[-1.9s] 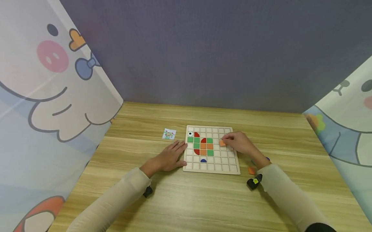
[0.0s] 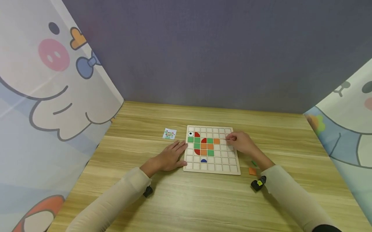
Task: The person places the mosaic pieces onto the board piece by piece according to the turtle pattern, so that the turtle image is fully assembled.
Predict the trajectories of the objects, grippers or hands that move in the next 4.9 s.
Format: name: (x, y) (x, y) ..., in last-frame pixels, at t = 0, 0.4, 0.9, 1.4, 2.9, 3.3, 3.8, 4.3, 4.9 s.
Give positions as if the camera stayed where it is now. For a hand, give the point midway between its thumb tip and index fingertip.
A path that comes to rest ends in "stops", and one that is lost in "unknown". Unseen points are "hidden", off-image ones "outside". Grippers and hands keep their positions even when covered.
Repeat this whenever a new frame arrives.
green square tile: (258, 155) (258, 155) (258, 155) (258, 155) (258, 156) (258, 156) (254, 148) (245, 145) (231, 142)
right hand: (228, 142) (236, 143) (248, 147) (255, 154) (261, 159) (261, 159) (256, 150) (248, 144) (233, 142)

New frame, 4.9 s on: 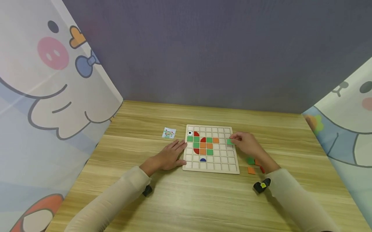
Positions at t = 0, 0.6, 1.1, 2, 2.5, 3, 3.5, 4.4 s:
green square tile: (230, 142) (219, 145) stops
right hand: (232, 141) (221, 144) (219, 146) (223, 145) (238, 148) (253, 153) (255, 170) (254, 175)

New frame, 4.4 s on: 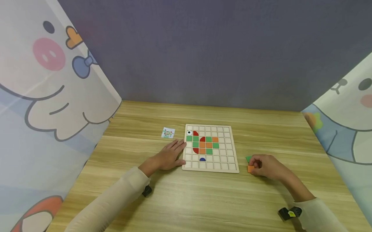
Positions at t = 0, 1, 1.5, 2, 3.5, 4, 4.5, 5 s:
orange square tile: (251, 169) (243, 156) (230, 150) (223, 149) (216, 152) stops
right hand: (253, 173) (247, 156) (233, 151) (225, 149) (218, 151) (220, 150) (233, 145) (250, 149)

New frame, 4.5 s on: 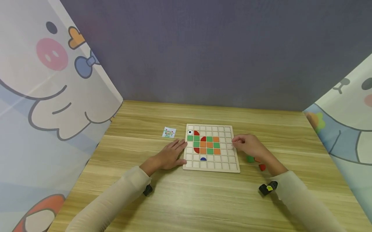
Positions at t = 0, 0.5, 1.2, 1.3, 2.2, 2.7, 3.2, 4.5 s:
red quarter-circle tile: (262, 168) (262, 168) (262, 168) (262, 168) (263, 167) (264, 168) (262, 164) (242, 143)
right hand: (234, 145) (251, 149) (264, 166) (264, 168) (266, 171) (267, 174) (265, 169) (241, 148)

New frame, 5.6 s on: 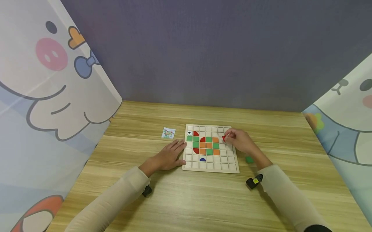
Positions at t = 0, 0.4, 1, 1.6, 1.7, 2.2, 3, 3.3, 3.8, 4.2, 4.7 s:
right hand: (226, 139) (223, 137) (222, 140) (223, 139) (223, 139) (234, 141) (257, 155) (260, 160) (259, 163) (260, 163) (260, 156)

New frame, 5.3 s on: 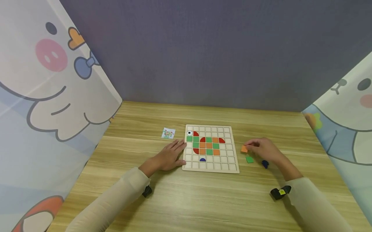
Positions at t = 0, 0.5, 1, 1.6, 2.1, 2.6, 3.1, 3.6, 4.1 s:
orange square tile: (244, 149) (232, 146) (224, 146) stops
right hand: (247, 148) (235, 145) (226, 145) (223, 146) (224, 147) (233, 148) (246, 154) (251, 160) (252, 161)

